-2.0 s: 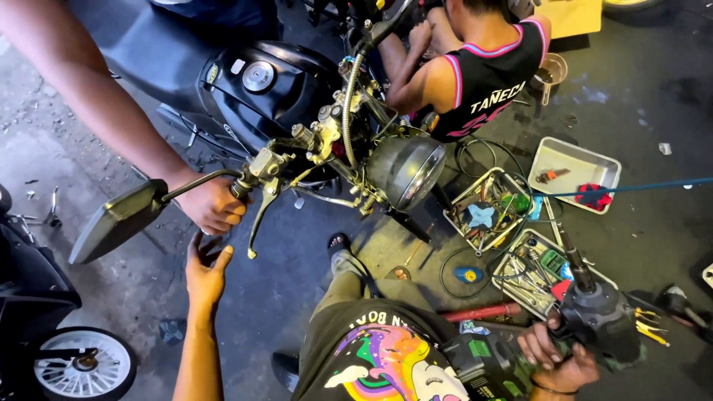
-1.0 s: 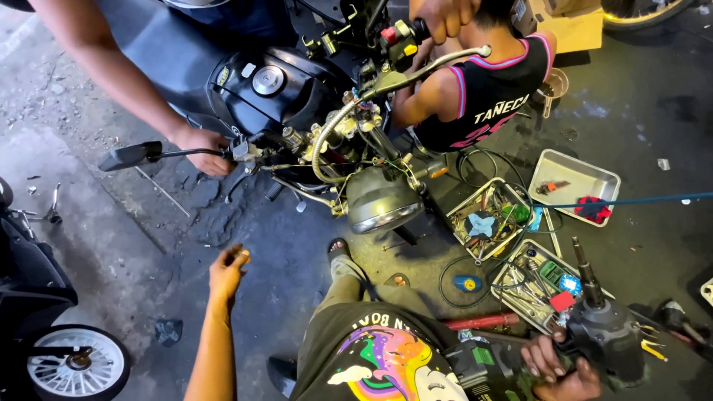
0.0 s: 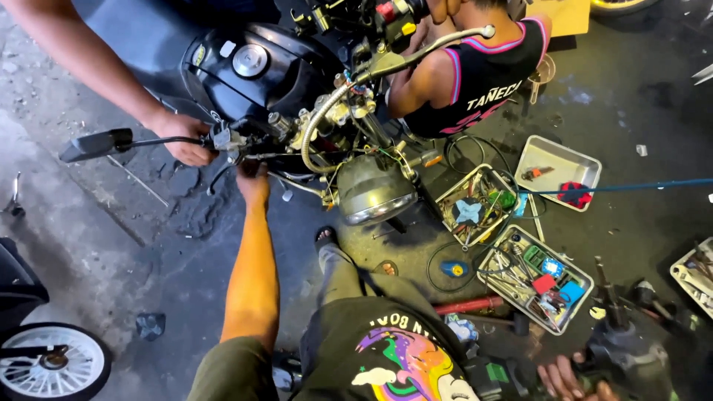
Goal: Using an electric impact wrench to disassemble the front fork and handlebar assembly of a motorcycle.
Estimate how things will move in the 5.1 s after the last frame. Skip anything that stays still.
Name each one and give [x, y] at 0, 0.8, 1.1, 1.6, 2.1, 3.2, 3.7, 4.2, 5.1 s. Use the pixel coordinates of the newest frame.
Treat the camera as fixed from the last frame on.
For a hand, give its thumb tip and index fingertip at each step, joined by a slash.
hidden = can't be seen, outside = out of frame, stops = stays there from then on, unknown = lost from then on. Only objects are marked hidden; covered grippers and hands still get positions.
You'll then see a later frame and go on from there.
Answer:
green and black cordless impact wrench: [624, 354] [603, 327] [601, 329] [606, 335] [607, 342] [606, 342] [608, 343] [604, 330] [609, 351]
silver coil-wrapped brake hose: [304, 188] [283, 197] [286, 202] [291, 208] [269, 228] [360, 164] [377, 152] [378, 147] [400, 150]
left hand: [263, 162]/[256, 161] [285, 166]/[284, 161] [291, 166]/[296, 162] [307, 206]/[303, 186] [281, 226]/[277, 220] [334, 165]/[336, 160] [329, 155]/[324, 161] [326, 149]/[327, 160] [323, 150]/[313, 163]
right hand: [605, 382]/[578, 354] [586, 362]/[562, 345] [583, 362]/[558, 342] [586, 369]/[563, 350] [588, 372]/[565, 351] [590, 379]/[563, 356] [590, 371]/[568, 352] [584, 362]/[562, 344] [586, 375]/[568, 354]

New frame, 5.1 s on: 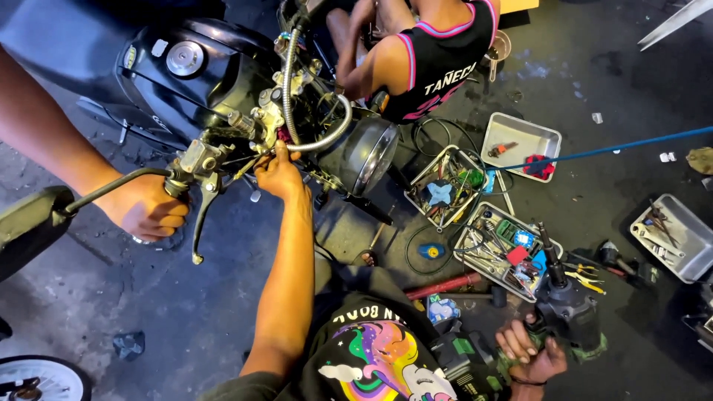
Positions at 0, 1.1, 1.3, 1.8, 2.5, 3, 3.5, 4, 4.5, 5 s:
green and black cordless impact wrench: [568, 312] [576, 318] [577, 319] [582, 326] [537, 394] [570, 350] [606, 256] [606, 229] [628, 250] [624, 248]
left hand: [278, 143]/[269, 159] [277, 142]/[270, 155] [278, 142]/[271, 155] [285, 138]/[275, 152] [290, 138]/[282, 151] stops
right hand: [550, 337]/[532, 319] [557, 345]/[542, 329] [560, 345]/[545, 328] [560, 356]/[544, 336] outside/[497, 400] [550, 384]/[528, 361] [592, 288]/[572, 274] [594, 263]/[574, 250] [610, 279]/[594, 264] [604, 278]/[590, 264]

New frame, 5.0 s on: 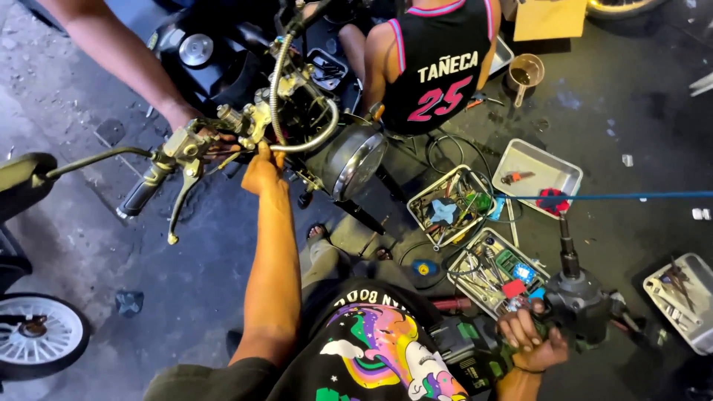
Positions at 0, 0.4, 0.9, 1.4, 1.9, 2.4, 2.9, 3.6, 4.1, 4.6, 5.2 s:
green and black cordless impact wrench: [576, 303] [572, 307] [576, 321] [568, 316] [563, 311] [566, 310] [563, 306] [563, 296] stops
right hand: [551, 330]/[539, 313] [547, 334]/[536, 317] [555, 348]/[542, 322] [547, 338]/[535, 311] [546, 338]/[532, 314] [543, 335]/[532, 319] [544, 332]/[531, 315] [544, 324]/[530, 308] stops

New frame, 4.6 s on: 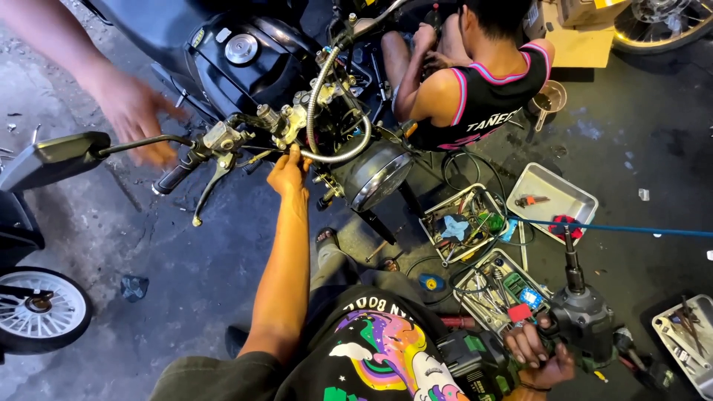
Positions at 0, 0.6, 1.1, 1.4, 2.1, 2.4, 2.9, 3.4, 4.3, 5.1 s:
silver coil-wrapped brake hose: [356, 149] [358, 148] [358, 147] [357, 147] [356, 148] [356, 148] [355, 152] [351, 163] stops
left hand: [295, 144]/[300, 156] [298, 141]/[301, 152] [299, 141]/[302, 151] [298, 141]/[301, 151] [298, 141]/[302, 151] [298, 141]/[301, 150] [302, 143]/[303, 162] [313, 165]/[273, 121] [286, 177]/[318, 134] [284, 151]/[295, 123]

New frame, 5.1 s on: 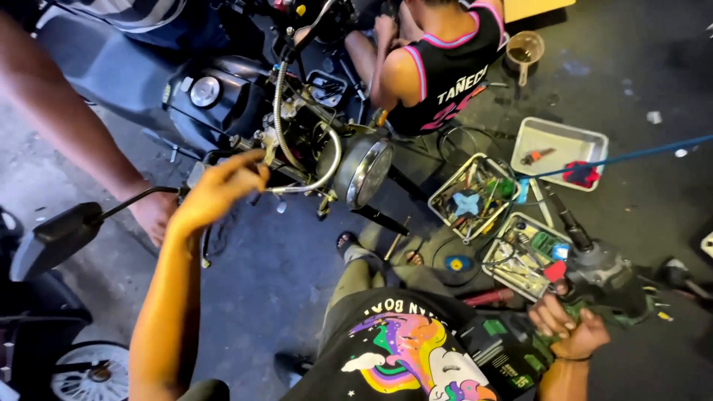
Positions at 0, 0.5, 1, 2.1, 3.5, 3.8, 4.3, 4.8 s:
left hand: [260, 181]/[265, 152] [277, 184]/[254, 144] [278, 180]/[241, 138] [290, 176]/[244, 138] [271, 178]/[262, 143] [266, 176]/[260, 136] [278, 171]/[246, 131] [280, 174]/[247, 133]
right hand: [581, 310]/[562, 295] [579, 314]/[563, 299] [584, 318]/[569, 302] [594, 312]/[576, 295] [586, 296]/[568, 283] [590, 300]/[571, 285] [586, 304]/[570, 291] [594, 305]/[576, 289]

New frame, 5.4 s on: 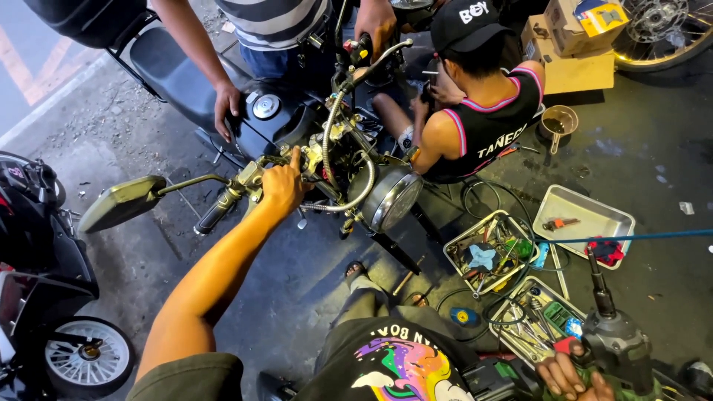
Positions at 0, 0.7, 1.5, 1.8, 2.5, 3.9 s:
green and black cordless impact wrench: [614, 343] [611, 340] [610, 338] [609, 336] [605, 333] [606, 360]
left hand: [314, 187]/[294, 146] [314, 188]/[295, 145] [313, 187]/[295, 145] [312, 188]/[296, 145] [322, 205]/[311, 161] [277, 180]/[292, 147]
right hand: [600, 370]/[582, 355] [598, 364]/[581, 350] [595, 363]/[579, 351] [595, 360]/[578, 348] [588, 359]/[574, 344] [583, 382]/[573, 368]

